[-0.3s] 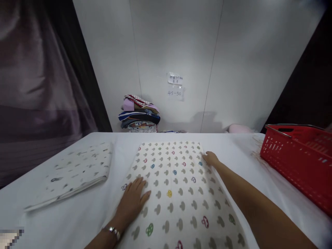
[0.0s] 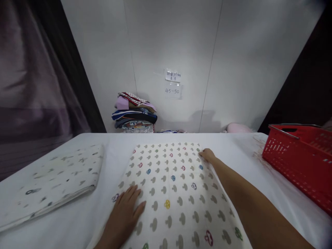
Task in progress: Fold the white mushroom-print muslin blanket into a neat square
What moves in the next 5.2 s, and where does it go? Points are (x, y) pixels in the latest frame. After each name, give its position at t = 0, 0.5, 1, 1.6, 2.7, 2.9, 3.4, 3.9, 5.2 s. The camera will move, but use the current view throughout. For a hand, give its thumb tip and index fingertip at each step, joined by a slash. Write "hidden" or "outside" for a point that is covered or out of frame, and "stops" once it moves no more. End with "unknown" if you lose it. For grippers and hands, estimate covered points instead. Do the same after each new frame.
right hand: (200, 154)/(202, 155) (195, 152)/(191, 149) (194, 149)/(196, 151) (200, 150)/(201, 150) (204, 146)/(205, 144) (204, 144)/(204, 144) (200, 147)/(202, 148) (200, 144)/(201, 147) (204, 146)/(204, 149)

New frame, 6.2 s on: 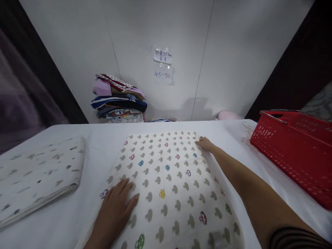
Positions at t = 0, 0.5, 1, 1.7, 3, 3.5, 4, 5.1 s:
white mushroom-print muslin blanket: (166, 187) (167, 186) (167, 186) (167, 186) (167, 186) (167, 186) (167, 186) (166, 194)
left hand: (134, 196)/(132, 184) (135, 196)/(133, 184) (131, 202)/(130, 187) (122, 208)/(119, 191) (143, 141)/(135, 137) (156, 142)/(151, 137) (137, 169)/(134, 157) outside
right hand: (196, 141)/(198, 143) (198, 143)/(201, 140) (191, 166)/(193, 156) (201, 216)/(196, 190) (180, 139)/(184, 135) (160, 142)/(163, 135) (184, 159)/(184, 151) (254, 241)/(249, 239)

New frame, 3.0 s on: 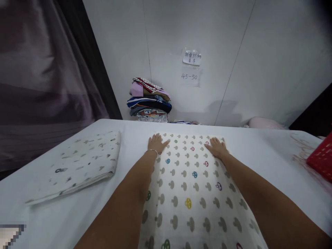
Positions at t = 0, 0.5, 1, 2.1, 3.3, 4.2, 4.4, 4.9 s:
white mushroom-print muslin blanket: (190, 194) (190, 194) (190, 194) (192, 204) (193, 211) (192, 211) (193, 213) (191, 209)
left hand: (168, 140)/(160, 135) (181, 144)/(176, 137) (162, 168)/(159, 155) outside outside outside outside outside
right hand: (207, 144)/(210, 139) (185, 144)/(187, 137) (211, 168)/(211, 158) outside outside outside outside outside

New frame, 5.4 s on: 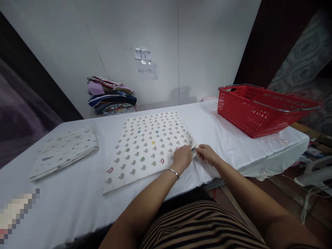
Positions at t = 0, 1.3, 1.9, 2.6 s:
left hand: (189, 152)/(191, 150) (188, 150)/(188, 149) (194, 155)/(194, 152) (128, 165)/(123, 159)

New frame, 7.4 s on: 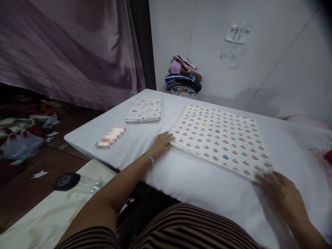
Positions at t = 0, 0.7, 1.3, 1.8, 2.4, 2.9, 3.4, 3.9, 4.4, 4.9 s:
left hand: (169, 144)/(175, 139) (182, 149)/(184, 149) (185, 152)/(186, 152) (187, 152)/(187, 153) (187, 153)/(187, 152) (188, 152)/(188, 151) (200, 155)/(201, 153) (209, 154)/(207, 154) (208, 147)/(206, 147) (203, 141)/(204, 141)
right hand: (258, 179)/(255, 176) (202, 156)/(198, 155) (201, 155)/(197, 154) (200, 156)/(196, 155) (197, 155)/(193, 154) (233, 167)/(228, 164) (267, 184)/(260, 180) (236, 164)/(230, 161) (227, 152)/(223, 149) (231, 147)/(227, 145)

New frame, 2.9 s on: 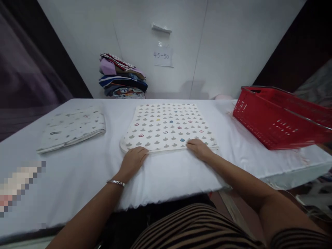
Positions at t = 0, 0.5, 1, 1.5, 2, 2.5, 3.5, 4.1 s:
left hand: (147, 154)/(149, 153) (160, 151)/(161, 149) (168, 145)/(167, 146) (166, 140)/(165, 141) (161, 137)/(162, 136) (170, 150)/(170, 150) (168, 146)/(170, 147) (177, 146)/(177, 149)
right hand: (188, 147)/(185, 147) (211, 147)/(208, 147) (190, 143)/(187, 143) (182, 137)/(179, 137) (184, 132)/(182, 131) (189, 147)/(185, 147) (187, 144)/(185, 146) (187, 144)/(184, 145)

